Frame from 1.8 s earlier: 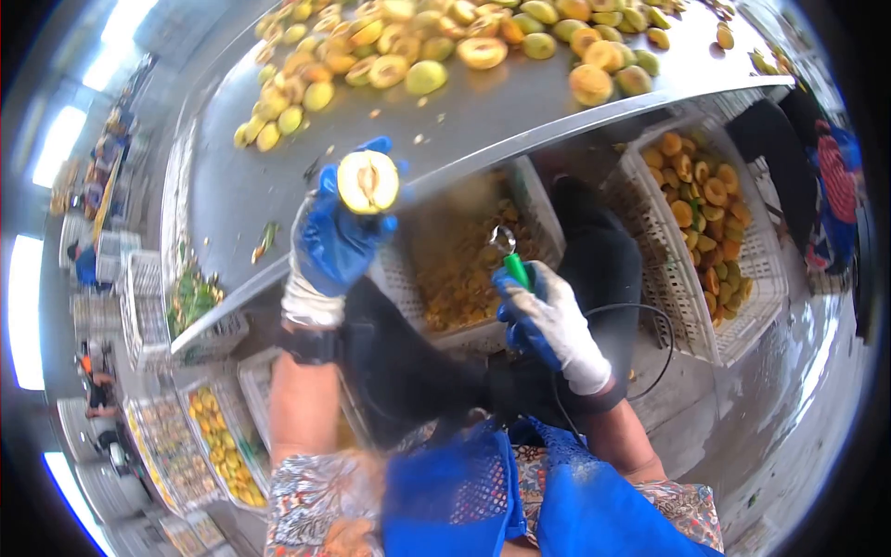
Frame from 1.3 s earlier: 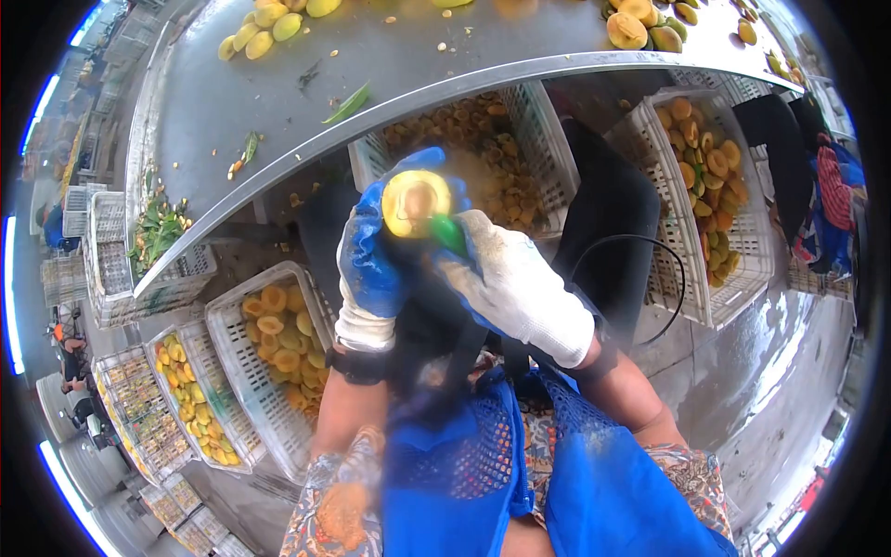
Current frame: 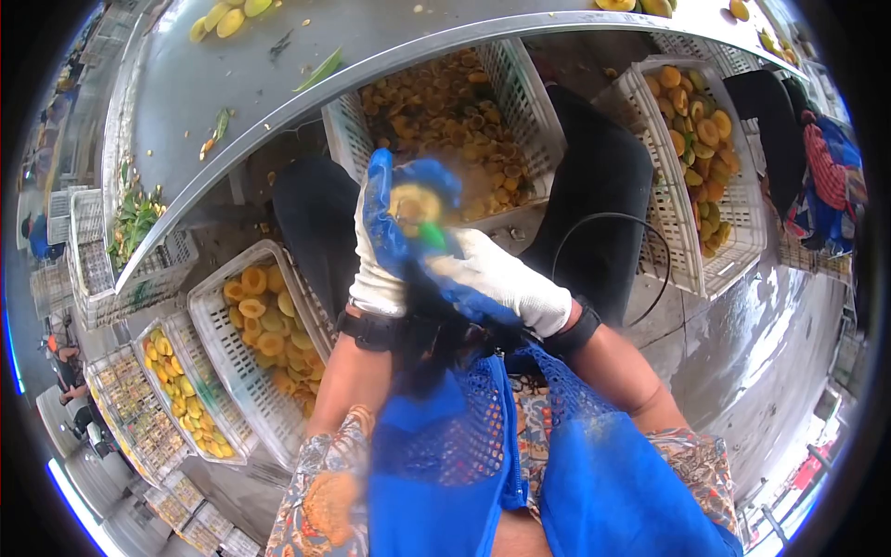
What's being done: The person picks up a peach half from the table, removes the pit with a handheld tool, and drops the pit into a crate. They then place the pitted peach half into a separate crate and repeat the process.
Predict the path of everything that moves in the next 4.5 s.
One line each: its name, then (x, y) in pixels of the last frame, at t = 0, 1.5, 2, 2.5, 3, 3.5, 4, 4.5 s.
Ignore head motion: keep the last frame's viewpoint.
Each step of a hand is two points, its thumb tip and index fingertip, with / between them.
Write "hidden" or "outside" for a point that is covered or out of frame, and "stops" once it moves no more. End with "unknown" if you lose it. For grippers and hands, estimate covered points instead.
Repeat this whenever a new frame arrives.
green-handled pitting tool: (432, 235) (469, 193) (465, 198) (472, 180) (500, 144) (432, 141) (444, 171) (445, 204)
pale yellow-green peach half: (414, 206) (324, 202) hidden hidden hidden hidden hidden hidden
yellow-green peach half: outside outside outside outside (361, 95) (408, 170) (421, 180) (413, 172)
left hand: (375, 151)/(432, 167) (273, 167)/(325, 147) (285, 59)/(263, 28) outside (303, 79)/(364, 53) (414, 168)/(402, 125) (401, 152)/(431, 140) (357, 134)/(419, 120)
right hand: (423, 254)/(422, 268) (470, 213)/(485, 201) (464, 219)/(481, 208) (474, 202)/(484, 186) (483, 163)/(490, 173) (440, 166)/(447, 136) (440, 189)/(455, 175) (437, 228)/(459, 215)

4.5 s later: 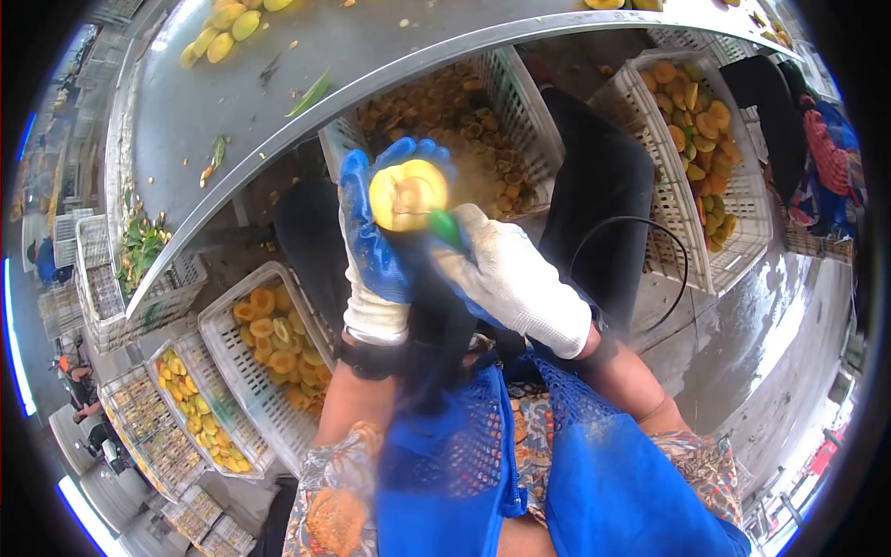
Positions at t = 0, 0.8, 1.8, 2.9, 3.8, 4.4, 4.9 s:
green-handled pitting tool: (441, 226) (441, 255) (434, 252) (456, 220) (483, 178) (517, 158) (450, 189)
yellow-green peach half: (408, 195) (429, 225) (425, 232) (402, 196) hidden hidden hidden
yellow peach half: outside outside outside outside outside outside (352, 188)
left hand: (349, 162)/(410, 143) (406, 171)/(442, 193) (426, 164)/(448, 205) (353, 155)/(404, 150) outside outside (291, 167)/(345, 130)
right hand: (435, 251)/(457, 236) (430, 278)/(436, 292) (438, 263)/(432, 300) (477, 226)/(455, 273) (473, 199)/(489, 199) (508, 175)/(503, 175) (438, 226)/(454, 209)

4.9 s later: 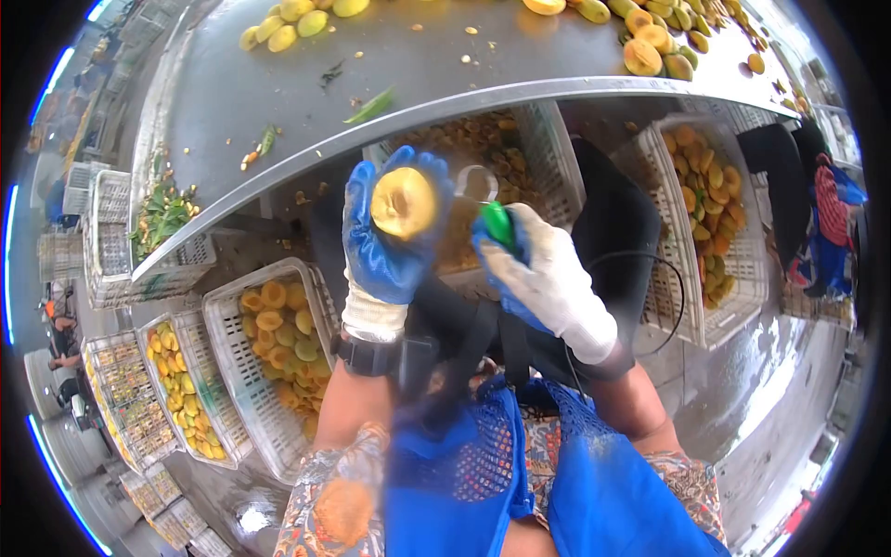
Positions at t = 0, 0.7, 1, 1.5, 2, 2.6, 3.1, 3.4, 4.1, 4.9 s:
green-handled pitting tool: (494, 219) (444, 264) (450, 275) (464, 275) (466, 257) (470, 259) (490, 239) (491, 249) (512, 206) (527, 198)
yellow peach half: (402, 202) (416, 239) (435, 250) (453, 250) (449, 237) (464, 236) (330, 254) hidden hidden hidden
yellow peach half: outside outside outside outside outside outside outside outside outside (456, 176)
left hand: (355, 170)/(410, 148) (372, 194)/(427, 172) (406, 192)/(452, 206) (448, 188)/(479, 222) (421, 177)/(469, 191) (452, 183)/(485, 204) (281, 212)/(330, 203) (246, 294)/(231, 286) outside (426, 182)/(445, 146)
right hand: (479, 249)/(494, 237) (438, 293)/(457, 271) (442, 301)/(456, 287) (462, 290)/(450, 317) (470, 269)/(458, 296) (483, 267)/(472, 289) (486, 257)/(501, 244) (493, 267)/(505, 241) (513, 221)/(514, 204) (514, 214)/(506, 223)

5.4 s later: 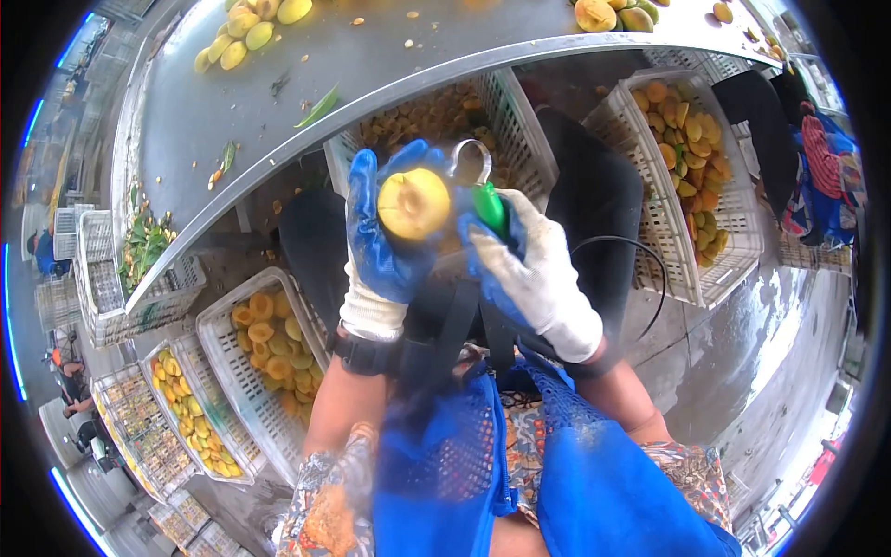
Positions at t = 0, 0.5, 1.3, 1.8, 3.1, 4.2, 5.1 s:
green-handled pitting tool: (487, 203) (452, 232) (435, 258) (434, 259) (448, 229) (467, 215) (478, 167)
yellow peach half: (414, 203) (418, 214) (418, 231) (420, 234) (445, 204) hidden hidden
yellow peach half: (294, 10) (294, 10) (294, 10) (294, 10) (294, 10) (294, 10) (290, 94)
left hand: (356, 163)/(420, 147) (370, 161)/(427, 155) (388, 181)/(425, 197) (401, 177)/(433, 200) (414, 163)/(441, 165) (252, 49)/(234, 48) (225, 111)/(275, 81)
right hand: (466, 232)/(473, 213) (446, 261)/(469, 245) (431, 280)/(449, 279) (431, 274)/(431, 302) (465, 237)/(456, 256) (469, 235)/(472, 208) (469, 189)/(470, 169)

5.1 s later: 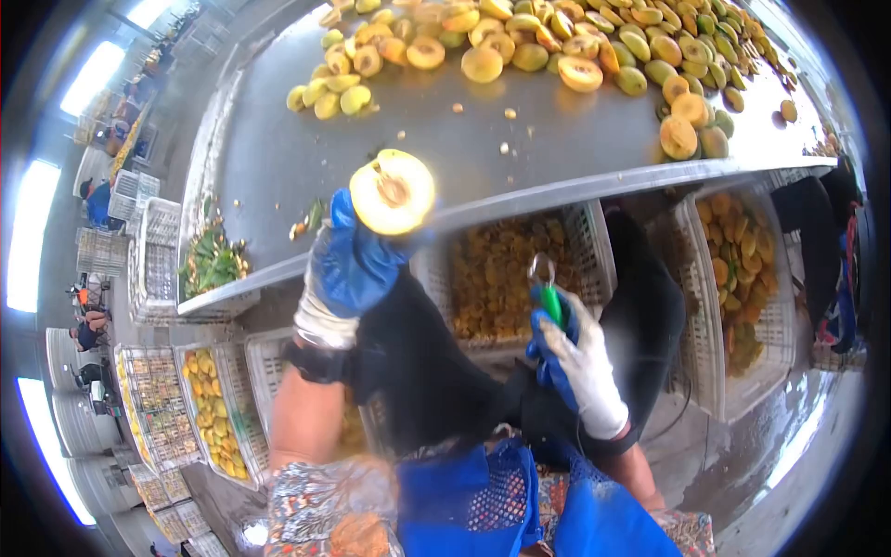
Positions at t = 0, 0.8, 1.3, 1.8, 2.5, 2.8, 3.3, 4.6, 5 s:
green-handled pitting tool: (550, 299) (543, 315) (489, 364) (487, 395) (483, 389) (486, 379) (499, 363) (530, 331) (553, 312)
yellow peach half: (391, 192) (465, 334) (471, 346) (482, 368) (477, 360) (487, 351) (503, 334) hidden hidden
orange peach half: (482, 64) (482, 64) (482, 64) (482, 64) (482, 64) (482, 64) (482, 64) (482, 64) (538, 98)
left hand: (329, 203)/(377, 173) (428, 308)/(475, 290) (427, 313)/(482, 292) (486, 329)/(504, 342) (478, 314)/(499, 332) (484, 299)/(509, 321) (502, 296)/(516, 310) (383, 198)/(373, 169) (558, 101)/(552, 69)
right hand: (539, 321)/(542, 297) (515, 345)/(533, 314) (477, 391)/(498, 378) (476, 414)/(477, 420) (473, 408)/(472, 422) (489, 391)/(474, 414) (503, 371)/(485, 393) (528, 348)/(540, 326) (551, 326)/(551, 315)

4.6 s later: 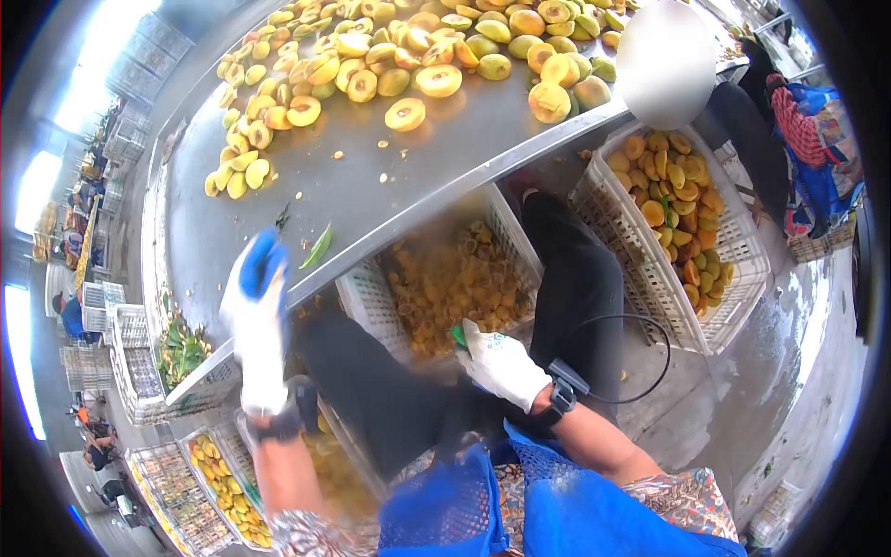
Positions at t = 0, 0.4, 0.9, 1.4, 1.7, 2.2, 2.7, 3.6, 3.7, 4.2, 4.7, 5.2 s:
green-handled pitting tool: (459, 336) (466, 313) (480, 290) (403, 364) (409, 364) (425, 380) (412, 377) (422, 362) (428, 356) (440, 348) (461, 314) (455, 320)
orange peach half: (405, 114) (420, 113) (321, 252) (369, 350) (384, 349) (409, 358) (406, 353) (424, 338) (433, 330) (444, 311) hidden hidden
left hand: (277, 262)/(265, 239) (421, 116)/(411, 88) (285, 239)/(333, 215) (322, 335)/(344, 297) (344, 328)/(365, 293) (386, 318)/(413, 306) (371, 309)/(409, 303) (389, 302)/(420, 292) (401, 294)/(430, 288) (411, 278)/(433, 284) (393, 290)/(392, 283) (252, 440)/(235, 438)
right hand: (462, 352)/(468, 328) (464, 326)/(469, 316) (471, 309)/(477, 292) (402, 387)/(420, 372) (404, 386)/(423, 373) (421, 400)/(429, 406) (414, 386)/(414, 408) (438, 359)/(427, 385) (443, 356)/(434, 378) (459, 346)/(453, 365) (451, 333)/(462, 322) (445, 336)/(462, 327)

